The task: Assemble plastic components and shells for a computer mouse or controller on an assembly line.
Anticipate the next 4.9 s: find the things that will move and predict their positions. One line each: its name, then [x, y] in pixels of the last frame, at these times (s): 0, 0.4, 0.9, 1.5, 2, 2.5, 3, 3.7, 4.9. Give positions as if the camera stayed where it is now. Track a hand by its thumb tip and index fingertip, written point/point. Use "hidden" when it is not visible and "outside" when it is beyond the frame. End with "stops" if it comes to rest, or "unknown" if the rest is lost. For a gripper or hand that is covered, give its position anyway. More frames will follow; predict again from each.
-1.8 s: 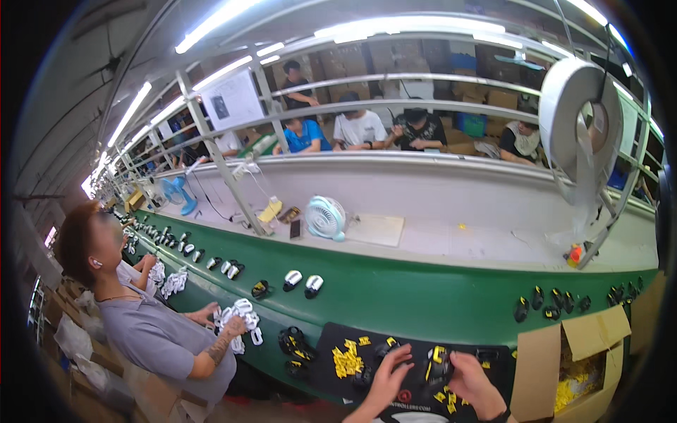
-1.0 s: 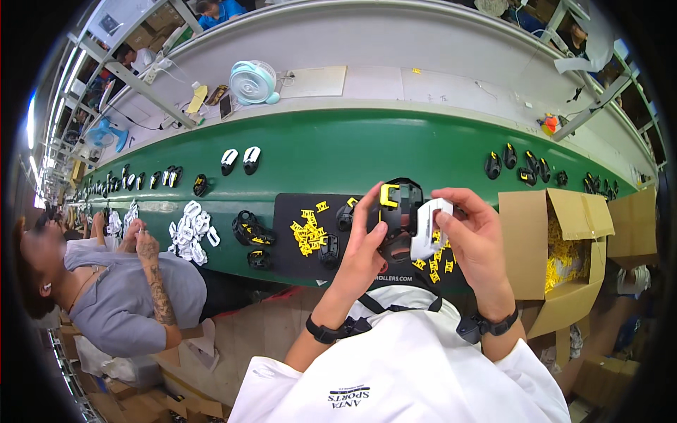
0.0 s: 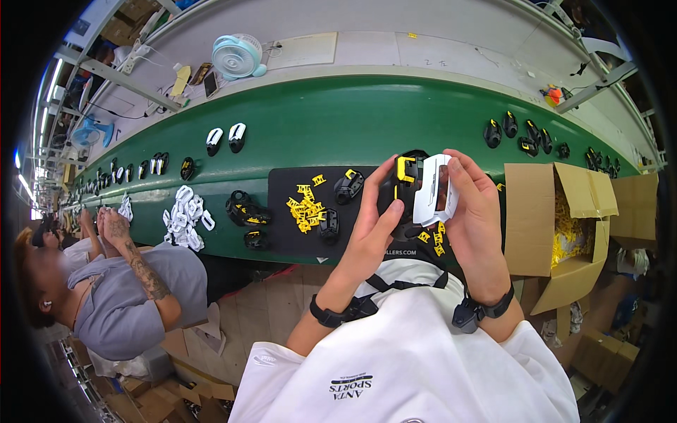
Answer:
black and yellow mouse body: [407, 190] [405, 199] [402, 215] [423, 273] [410, 244] [402, 214] [400, 201] [396, 201] [384, 244]
white mouse top shell: [435, 190] [426, 193] [422, 219] [441, 285] [422, 250] [413, 211] [411, 193] [408, 192] [401, 231]
left hand: [399, 200]/[394, 160] [412, 215]/[402, 166] [416, 232]/[402, 177] [429, 295]/[426, 245] [414, 266]/[397, 219] [416, 214]/[403, 194] [418, 227]/[398, 177] [408, 236]/[379, 165] [373, 213]/[387, 214]
right hand: [453, 162]/[439, 152] [442, 168]/[436, 156] [439, 197]/[426, 177] [435, 295]/[439, 247] [448, 248]/[436, 230] [428, 191]/[417, 205] [421, 214]/[416, 198] [411, 229]/[409, 192] [403, 254]/[389, 223]

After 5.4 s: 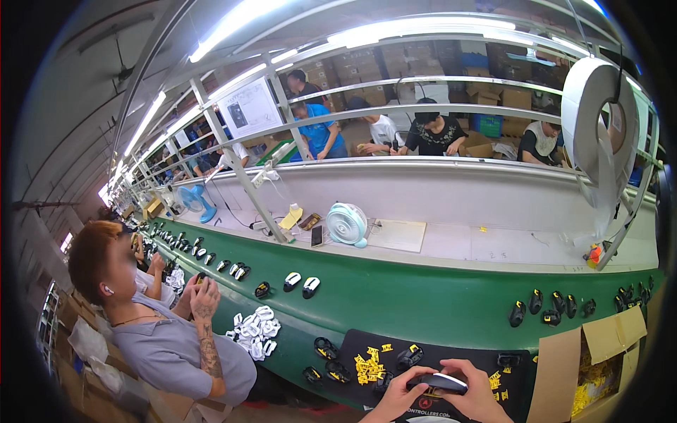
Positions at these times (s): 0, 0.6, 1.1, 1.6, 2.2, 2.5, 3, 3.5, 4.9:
black and yellow mouse body: [434, 384] [437, 381] [436, 381] [437, 383] [409, 377] [359, 352] [339, 304] [325, 293] [325, 293]
white mouse top shell: [449, 379] [452, 373] [452, 375] [451, 378] [418, 368] [376, 332] [341, 298] [327, 286] [327, 286]
black and yellow mouse body: [312, 375] [312, 375] [312, 375] [312, 375] [312, 375] [312, 375] [312, 375] [312, 375] [288, 416]
left hand: [427, 381]/[430, 377] [432, 380]/[434, 369] [428, 380]/[433, 366] [427, 384]/[433, 369] [402, 380]/[405, 370] [341, 353]/[355, 346] [343, 310]/[337, 300] [326, 308]/[324, 304] [281, 410]/[290, 413]
right hand: [442, 389]/[446, 363] [449, 383]/[450, 354] [439, 390]/[447, 357] [443, 389]/[444, 362] [424, 386]/[422, 362] [448, 383]/[447, 371] [495, 400]/[486, 409] [475, 397]/[477, 409] [306, 338]/[310, 337]

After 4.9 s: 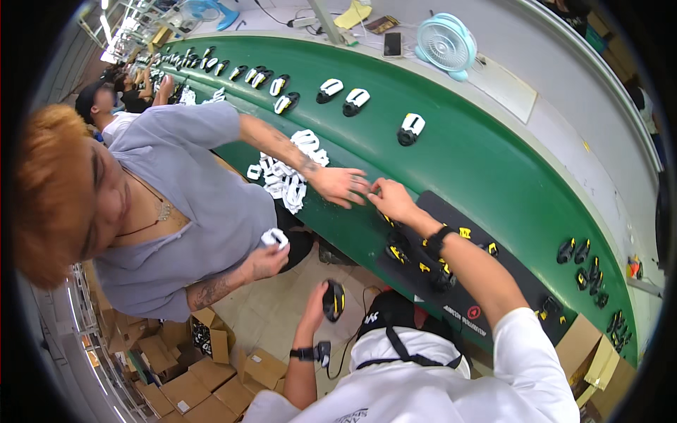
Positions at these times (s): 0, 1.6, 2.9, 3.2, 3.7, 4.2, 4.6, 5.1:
black and yellow mouse body: [333, 300] [318, 352] outside outside [480, 384] [497, 328] [528, 330] [529, 337]
white mouse top shell: hidden [329, 158] [533, 388] [529, 381] [528, 343] [517, 317] [520, 310] [524, 322]
left hand: [322, 284]/[331, 285] [302, 338]/[318, 343] [525, 401]/[513, 413] [529, 396]/[517, 406] [504, 332]/[501, 356] [484, 279]/[502, 286] [510, 302]/[523, 281] [519, 335]/[525, 296]
right hand: [371, 194]/[375, 191] [335, 166]/[342, 149] [527, 396]/[521, 398] [526, 389]/[525, 381] [529, 348]/[533, 316] [526, 329]/[535, 302] [524, 320]/[533, 312] [527, 332]/[540, 310]

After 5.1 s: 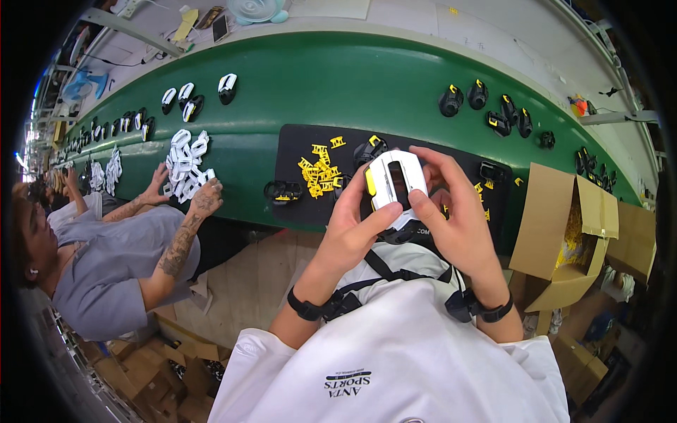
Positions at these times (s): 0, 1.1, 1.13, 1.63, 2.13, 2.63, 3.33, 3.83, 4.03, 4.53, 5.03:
black and yellow mouse body: [388, 194] [414, 221] [416, 219] [404, 221] [399, 240] [432, 264] [460, 279] [473, 336] [456, 351] [474, 235] [468, 233]
white mouse top shell: [398, 185] [435, 219] [439, 218] [411, 227] [413, 242] [439, 272] [462, 290] [477, 348] [464, 368] [490, 233] [484, 231]
left hand: [395, 203]/[387, 157] [427, 239]/[426, 184] [430, 238]/[430, 185] [405, 221]/[400, 196] [388, 216]/[387, 208] [437, 247]/[429, 240] [474, 283]/[456, 262] [479, 344]/[472, 315] [462, 361]/[450, 331] [469, 288]/[475, 197] [468, 284]/[470, 188]
right hand: [410, 194]/[415, 161] [448, 220]/[441, 202] [449, 219]/[443, 202] [416, 216]/[412, 206] [428, 223]/[427, 211] [445, 241]/[442, 241] [472, 284]/[474, 262] [470, 370]/[479, 316] [463, 378]/[470, 315] [521, 223]/[497, 203] [490, 254]/[492, 207]

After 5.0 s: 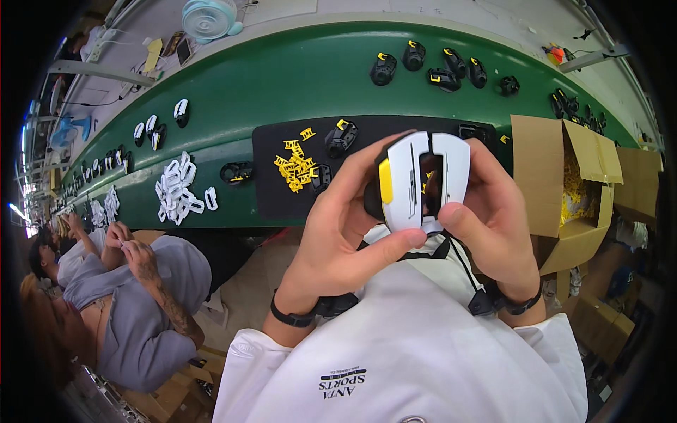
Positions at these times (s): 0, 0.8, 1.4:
black and yellow mouse body: [407, 185] [406, 222] [394, 170]
white mouse top shell: [426, 180] [419, 226] [394, 192]
left hand: [422, 245]/[401, 136] [410, 244]/[400, 201] [382, 207]/[354, 145]
right hand: [438, 204]/[434, 152] [420, 221]/[429, 203] [390, 200]/[403, 178]

